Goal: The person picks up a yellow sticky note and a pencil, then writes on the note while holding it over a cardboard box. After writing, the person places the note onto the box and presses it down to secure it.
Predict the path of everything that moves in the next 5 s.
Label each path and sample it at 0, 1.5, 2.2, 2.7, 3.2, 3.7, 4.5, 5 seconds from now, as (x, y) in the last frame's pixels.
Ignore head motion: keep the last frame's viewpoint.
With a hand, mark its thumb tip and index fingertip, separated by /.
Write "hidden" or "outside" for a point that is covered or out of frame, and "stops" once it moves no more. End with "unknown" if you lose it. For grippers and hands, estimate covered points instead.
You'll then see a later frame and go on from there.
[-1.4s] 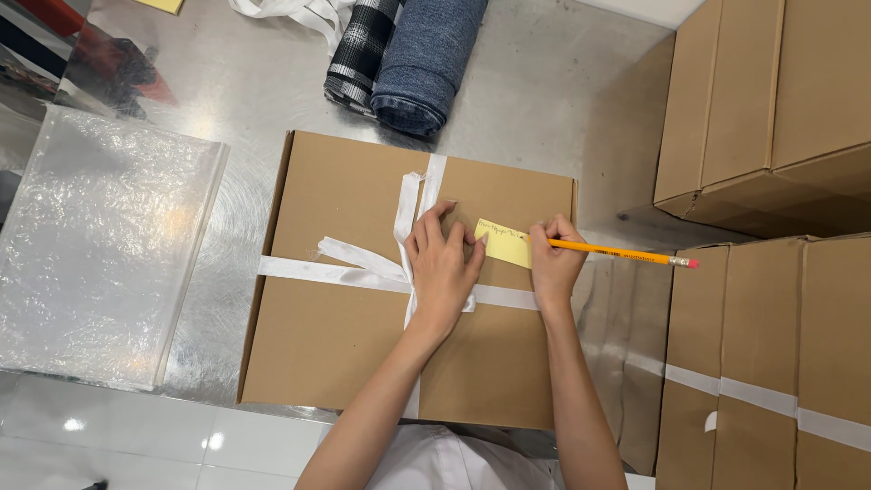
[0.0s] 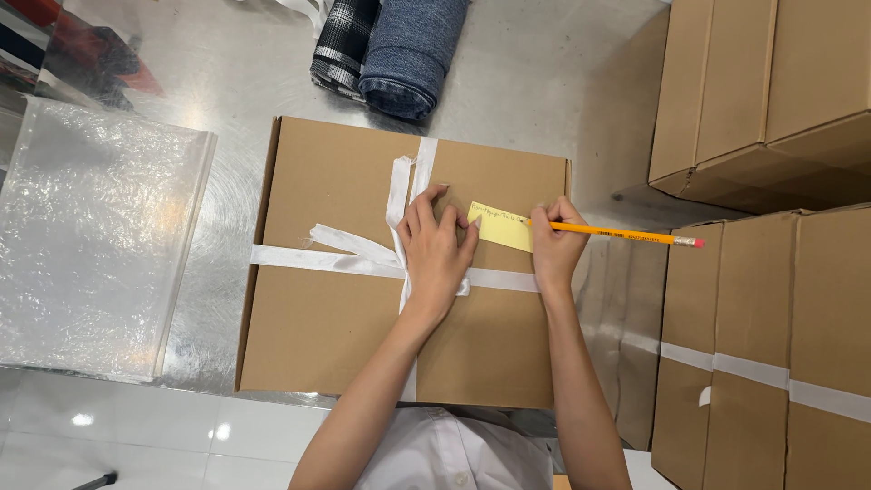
yellow sticky note: (504, 227) (502, 226) (504, 225) (493, 225) stops
orange pencil with pink eraser: (615, 233) (617, 235) (625, 235) (594, 227) (567, 219) (567, 222) (573, 222) (582, 221)
right hand: (539, 212)/(546, 232) (548, 216)/(550, 232) (553, 218)/(555, 233) (511, 201)/(519, 223) (493, 202)/(502, 222) (495, 204)/(503, 224) (500, 208)/(507, 228) (504, 209)/(513, 227)

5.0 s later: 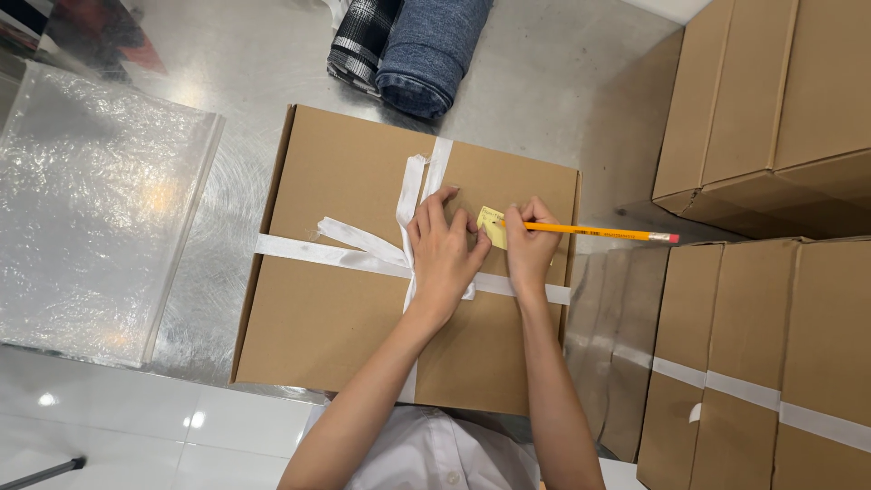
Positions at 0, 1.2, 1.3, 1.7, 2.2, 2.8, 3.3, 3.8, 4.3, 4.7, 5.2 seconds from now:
orange pencil with pink eraser: (589, 231) (583, 244) (589, 238) (590, 239) (604, 234) (596, 242) (600, 243) (613, 241) (602, 251) (603, 249) (607, 247)
right hand: (512, 213)/(520, 232) (516, 218)/(523, 237) (518, 220)/(525, 238) (518, 220)/(524, 238) (525, 221)/(534, 238) (523, 221)/(530, 240) (526, 224)/(533, 242) (536, 224)/(543, 242) stops

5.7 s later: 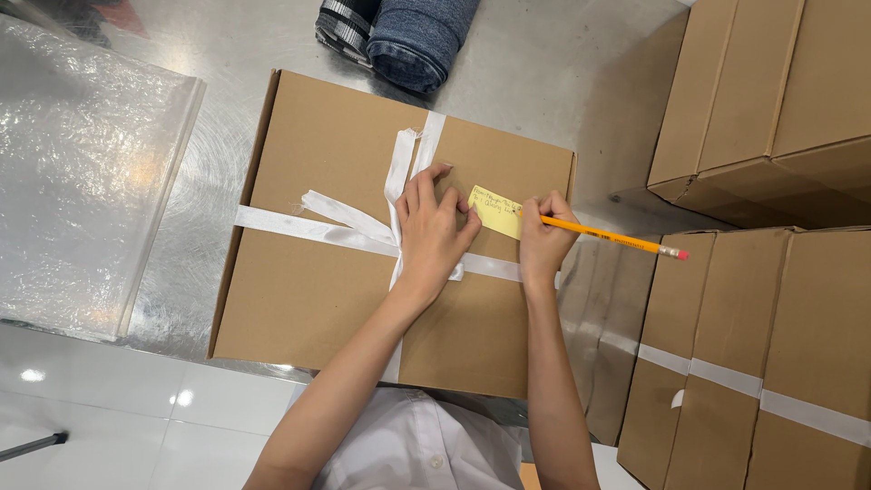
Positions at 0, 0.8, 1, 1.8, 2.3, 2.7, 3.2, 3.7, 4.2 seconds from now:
yellow sticky note: (498, 212) (506, 216) (504, 214) (502, 211) (503, 211) (503, 210) (509, 218) (476, 230) (231, 170)
orange pencil with pink eraser: (604, 234) (620, 241) (618, 241) (612, 239) (615, 237) (615, 238) (637, 259) (604, 272) (426, 153)
left hand: (468, 213)/(457, 217) (469, 214)/(457, 219) (471, 213)/(458, 219) (474, 210)/(457, 215) (474, 209)/(456, 214) (474, 208)/(456, 212) (482, 205)/(468, 212) (439, 231)/(428, 231) (181, 208)/(146, 209)
right hand: (532, 207)/(537, 225) (544, 209)/(552, 230) (542, 210)/(549, 230) (542, 208)/(546, 228) (547, 207)/(549, 226) (548, 210)/(551, 228) (584, 202)/(591, 226) (561, 205)/(564, 218) (453, 99)/(448, 71)

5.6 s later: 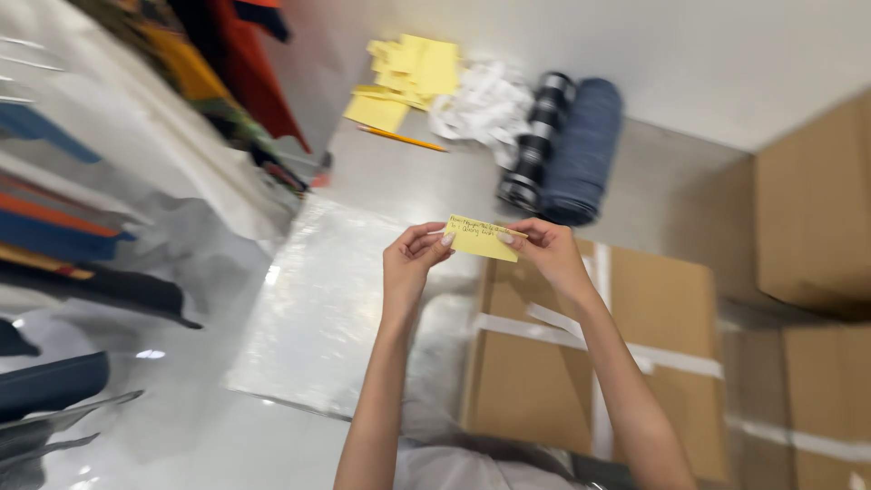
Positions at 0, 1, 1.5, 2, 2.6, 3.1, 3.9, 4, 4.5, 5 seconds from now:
yellow sticky note: (482, 238) (665, 318) (672, 342) (667, 343) (670, 353) (669, 354) (670, 357) (668, 358) (661, 356) (675, 359)
left hand: (453, 236)/(443, 224) (634, 349)/(621, 341) (632, 346)/(624, 344) (630, 345)/(623, 342) (624, 340)/(614, 341) (624, 342)/(613, 342) (616, 337)/(609, 335) (617, 337)/(609, 335) (628, 333)/(619, 334) (652, 352)/(634, 351)
right hand: (503, 238)/(500, 229) (691, 326)/(687, 318) (700, 345)/(694, 333) (694, 342)/(691, 335) (695, 352)/(695, 347) (693, 351)/(694, 346) (699, 358)/(696, 352) (694, 358)/(693, 351) (690, 358)/(689, 348) (691, 356)/(696, 348)

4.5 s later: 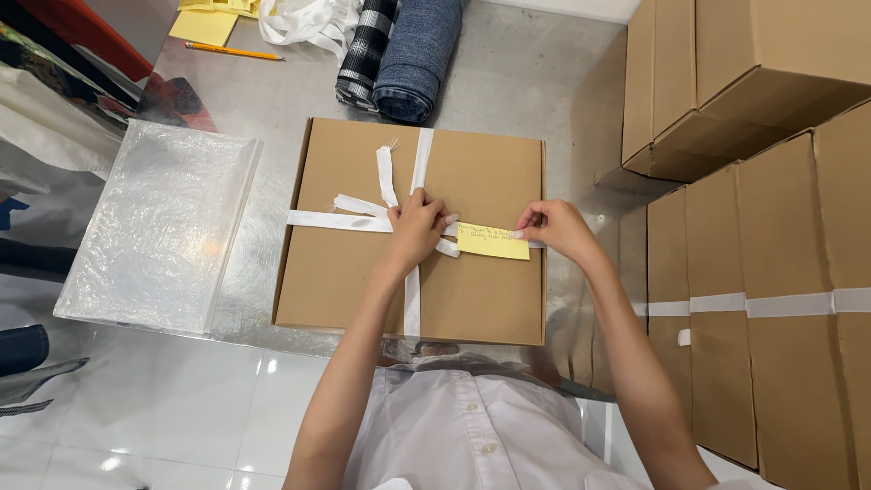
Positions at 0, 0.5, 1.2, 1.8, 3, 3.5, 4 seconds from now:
yellow sticky note: (493, 241) (493, 237) (477, 234) (475, 241) (496, 241) stops
left hand: (451, 220)/(445, 223) (461, 230)/(446, 234) (458, 241)/(445, 242) (461, 247)/(445, 245) (467, 246)/(449, 240) (474, 248)/(457, 241) (466, 242)/(455, 251)
right hand: (519, 239)/(519, 229) (517, 236)/(521, 226) (476, 230)/(468, 219) (475, 233)/(470, 226) (526, 231)/(527, 223) (523, 235)/(524, 224) (522, 230)/(520, 223)

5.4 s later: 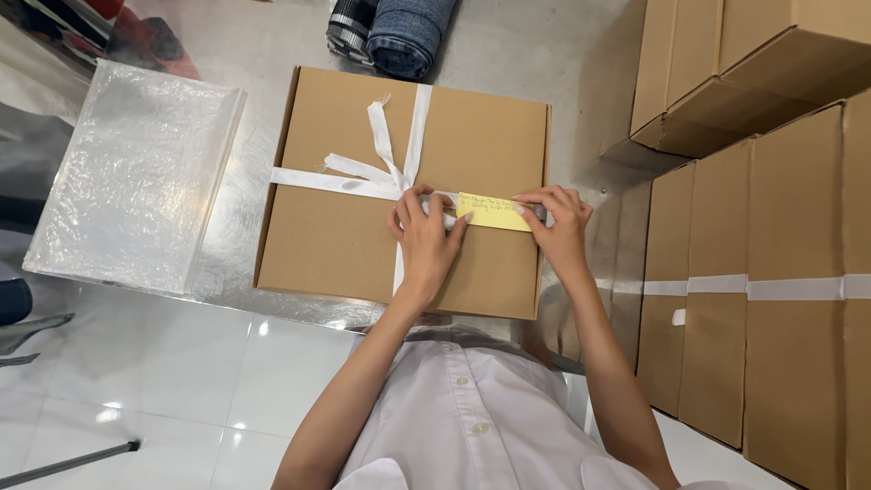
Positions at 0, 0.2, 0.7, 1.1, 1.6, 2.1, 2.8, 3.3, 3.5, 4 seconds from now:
left hand: (466, 220)/(445, 210) (468, 228)/(445, 229) (465, 225)/(448, 217) (462, 225)/(448, 225) (459, 230)/(463, 210) (488, 233)/(483, 201) (485, 240)/(492, 204) (489, 239)/(499, 207) (489, 240)/(499, 208) (482, 242)/(492, 203)
right hand: (517, 211)/(516, 201) (497, 215)/(491, 206) (475, 219)/(467, 206) (475, 218)/(468, 205) (484, 229)/(477, 201) (498, 237)/(516, 203) (485, 238)/(504, 203) (489, 241)/(508, 207) (490, 240)/(508, 207) (480, 233)/(499, 201)

